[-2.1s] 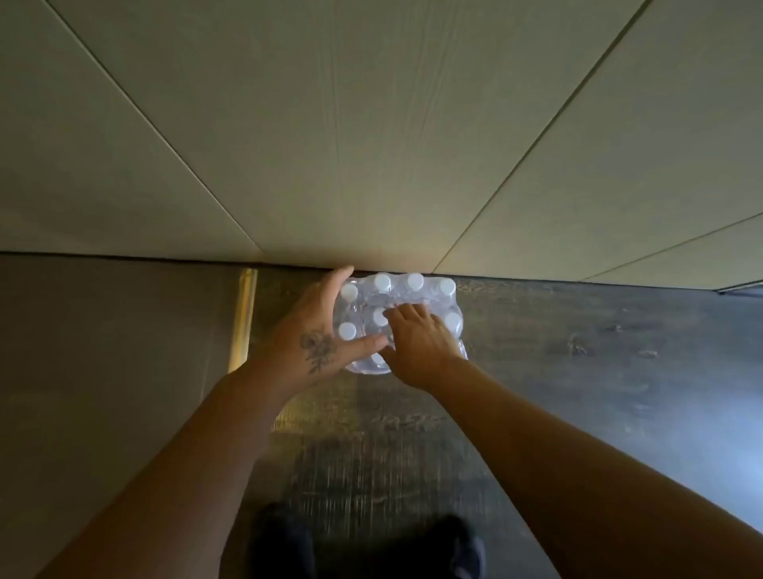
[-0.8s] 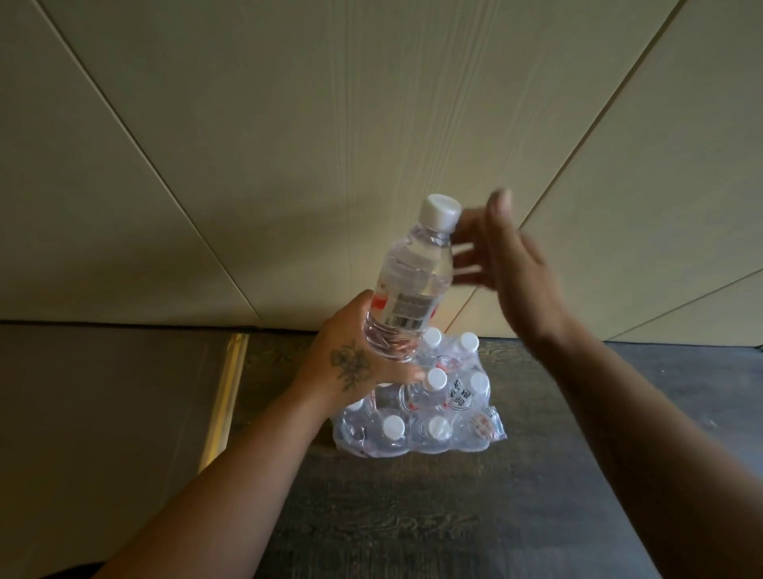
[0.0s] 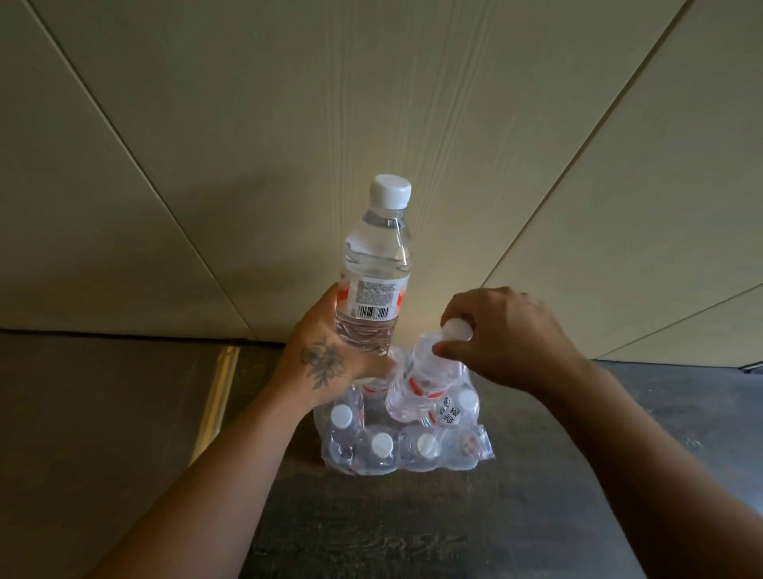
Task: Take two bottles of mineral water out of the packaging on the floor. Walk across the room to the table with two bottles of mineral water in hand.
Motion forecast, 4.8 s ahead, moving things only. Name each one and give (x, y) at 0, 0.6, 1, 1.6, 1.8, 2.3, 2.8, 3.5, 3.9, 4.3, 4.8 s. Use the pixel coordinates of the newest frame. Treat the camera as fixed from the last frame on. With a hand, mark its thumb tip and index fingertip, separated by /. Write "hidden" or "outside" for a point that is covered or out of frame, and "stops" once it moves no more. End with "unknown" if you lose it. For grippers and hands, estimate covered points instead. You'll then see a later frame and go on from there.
clear water bottle with red and white label: (374, 275) (379, 270) (373, 266) (376, 262) (363, 272) (404, 202) hidden hidden hidden hidden hidden
clear water bottle with red and white label: (429, 372) (438, 315) (421, 318) (435, 308) (459, 293) (551, 255) hidden hidden hidden hidden hidden
left hand: (399, 361)/(372, 305) (405, 366)/(384, 303) (408, 368)/(382, 296) (406, 369)/(389, 295) (406, 380)/(381, 319) (510, 373)/(427, 278) unknown
right hand: (433, 343)/(446, 325) (439, 280)/(451, 266) (407, 304)/(421, 280) (399, 354)/(419, 314) (419, 353)/(433, 325) (517, 358)/(494, 317) unknown

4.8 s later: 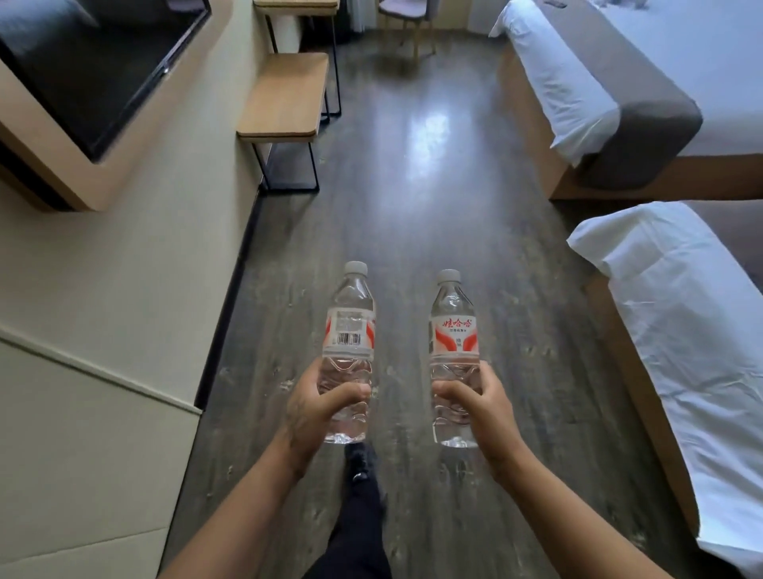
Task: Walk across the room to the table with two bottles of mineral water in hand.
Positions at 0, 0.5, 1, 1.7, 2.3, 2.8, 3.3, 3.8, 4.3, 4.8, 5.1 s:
clear water bottle with red and white label: (349, 355) (368, 145) (386, 52) outside outside outside outside outside outside outside outside
clear water bottle with red and white label: (454, 359) (434, 158) (432, 54) outside outside outside outside outside outside outside outside
left hand: (367, 393)/(364, 363) (378, 158)/(377, 162) (394, 54)/(389, 65) outside outside outside outside outside outside outside outside
right hand: (435, 387)/(444, 364) (418, 164)/(429, 171) (423, 56)/(428, 66) outside outside outside outside outside outside outside outside

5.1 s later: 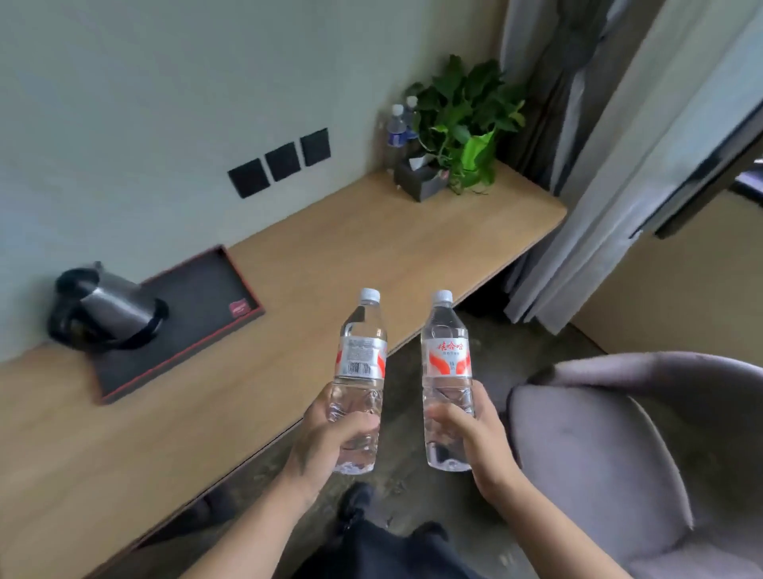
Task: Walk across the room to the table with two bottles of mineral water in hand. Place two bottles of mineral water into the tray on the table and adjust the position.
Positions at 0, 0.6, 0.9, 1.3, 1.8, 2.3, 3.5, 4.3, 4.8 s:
clear water bottle with red and white label: (360, 382) (160, 411) (160, 370) (169, 339) (173, 286) (163, 248) (176, 241) (161, 232) (167, 235)
clear water bottle with red and white label: (447, 381) (262, 368) (253, 334) (254, 314) (235, 263) (214, 237) (207, 232) (188, 225) (192, 226)
left hand: (372, 423)/(367, 392) (183, 439)/(189, 421) (177, 394)/(190, 384) (185, 354)/(196, 351) (191, 295)/(197, 298) (186, 261)/(172, 254) (191, 249)/(165, 233) (156, 223)/(150, 216) (168, 227)/(154, 218)
right hand: (431, 416)/(436, 390) (257, 403)/(269, 380) (241, 365)/(260, 348) (251, 341)/(259, 328) (231, 273)/(240, 274) (214, 264)/(215, 243) (203, 249)/(204, 223) (187, 214)/(181, 209) (187, 214)/(192, 205)

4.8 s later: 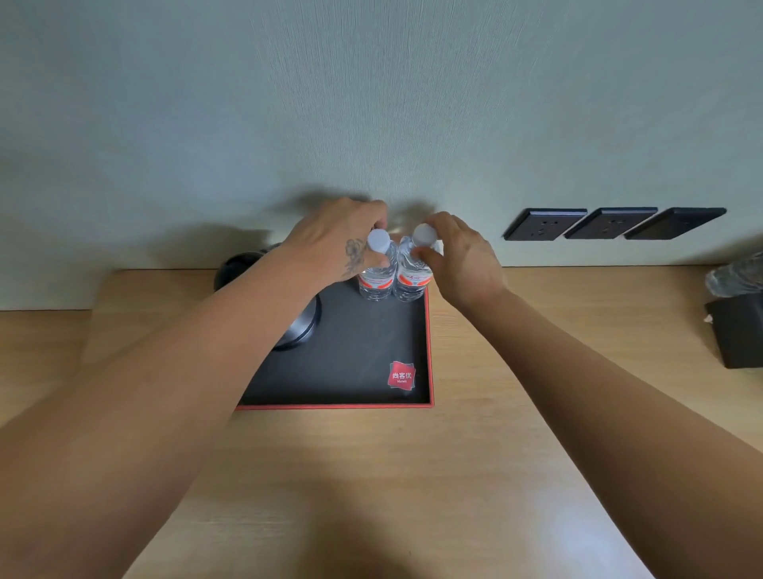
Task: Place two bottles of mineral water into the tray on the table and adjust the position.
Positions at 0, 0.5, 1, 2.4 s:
left hand: (385, 260)/(374, 233) (389, 244)/(371, 218) (394, 238)/(350, 237) (394, 252)/(367, 240)

